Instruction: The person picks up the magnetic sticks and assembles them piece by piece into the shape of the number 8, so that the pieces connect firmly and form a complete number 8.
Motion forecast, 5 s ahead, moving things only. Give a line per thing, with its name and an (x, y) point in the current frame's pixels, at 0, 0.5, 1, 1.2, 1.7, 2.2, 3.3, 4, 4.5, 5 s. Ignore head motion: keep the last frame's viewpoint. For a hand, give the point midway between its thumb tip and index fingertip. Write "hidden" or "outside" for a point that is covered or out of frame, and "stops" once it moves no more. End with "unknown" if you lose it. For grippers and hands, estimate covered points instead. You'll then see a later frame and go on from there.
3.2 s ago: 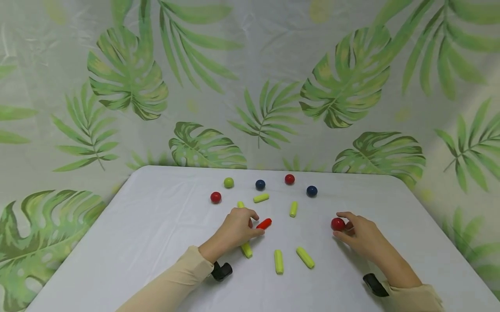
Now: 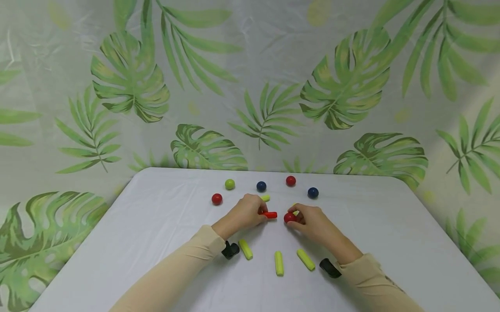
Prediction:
left hand: (270, 216) (271, 216) (271, 217) (271, 217) (272, 217) (273, 217) (261, 204) (226, 191) (224, 195) (223, 198)

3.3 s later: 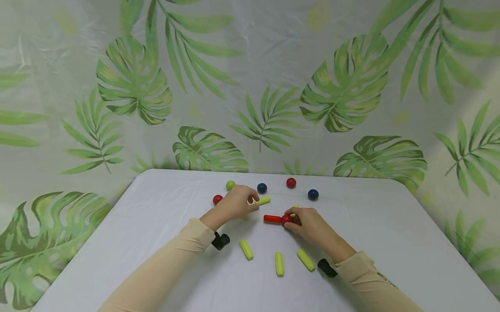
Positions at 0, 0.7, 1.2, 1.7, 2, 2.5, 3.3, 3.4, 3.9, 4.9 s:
red magnetic ball: (218, 200) (218, 200) (218, 200) (218, 200) (217, 201) (218, 202) (223, 203) (224, 203) (236, 207) (251, 218)
left hand: (262, 205) (227, 192) (225, 197) (224, 199) (224, 200) (225, 200) (229, 202) (230, 202) (242, 206) (257, 218)

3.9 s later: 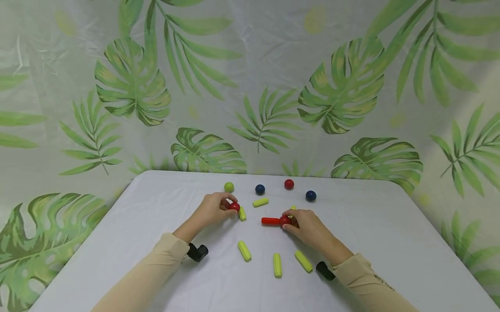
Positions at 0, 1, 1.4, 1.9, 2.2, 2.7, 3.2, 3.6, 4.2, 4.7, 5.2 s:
red magnetic ball: (234, 208) (249, 219) (250, 218) (251, 218) (252, 219) (255, 221) stops
left hand: (241, 207) (255, 219) (256, 217) stops
right hand: (286, 222) (286, 222) (286, 222) (286, 222) (286, 222) (286, 222) (286, 222) (285, 222) (282, 226) (266, 240) (254, 253)

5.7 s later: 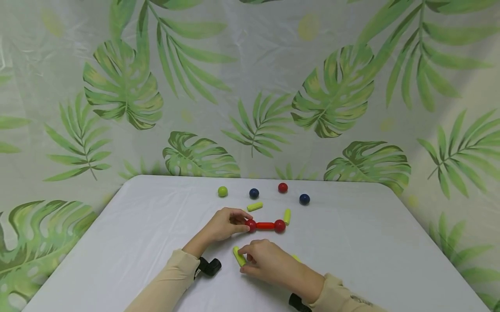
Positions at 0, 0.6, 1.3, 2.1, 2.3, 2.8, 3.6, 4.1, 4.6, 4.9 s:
yellow-green magnetic stick: (239, 257) (239, 256) (239, 255) (244, 251) (248, 247) (252, 240) stops
right hand: (244, 262) (243, 257) (242, 258) (249, 255) (253, 252) (256, 244) (256, 242) stops

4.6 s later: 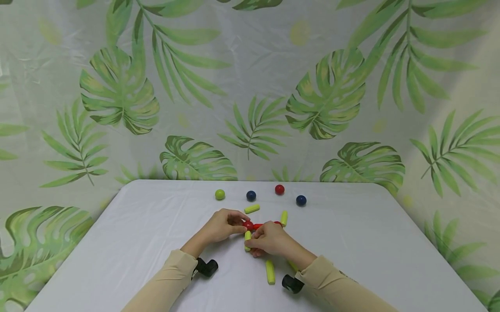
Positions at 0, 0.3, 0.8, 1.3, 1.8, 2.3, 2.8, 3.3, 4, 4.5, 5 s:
left hand: (251, 224) (251, 224) (251, 225) (251, 225) (251, 225) (251, 225) (251, 225) (249, 224) (236, 209) (227, 200) (222, 193)
right hand: (251, 244) (250, 244) (251, 244) (261, 235) (270, 229) (274, 225) stops

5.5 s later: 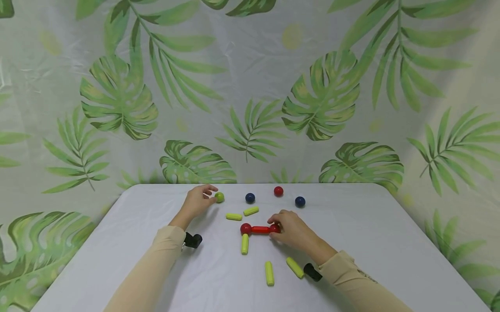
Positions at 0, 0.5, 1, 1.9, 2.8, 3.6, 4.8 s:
lime green magnetic ball: (220, 198) (219, 197) (220, 198) (218, 199) (224, 213) (233, 243) (244, 258)
left hand: (221, 194) (223, 194) (226, 195) (225, 197) (228, 212) (238, 241) (249, 257)

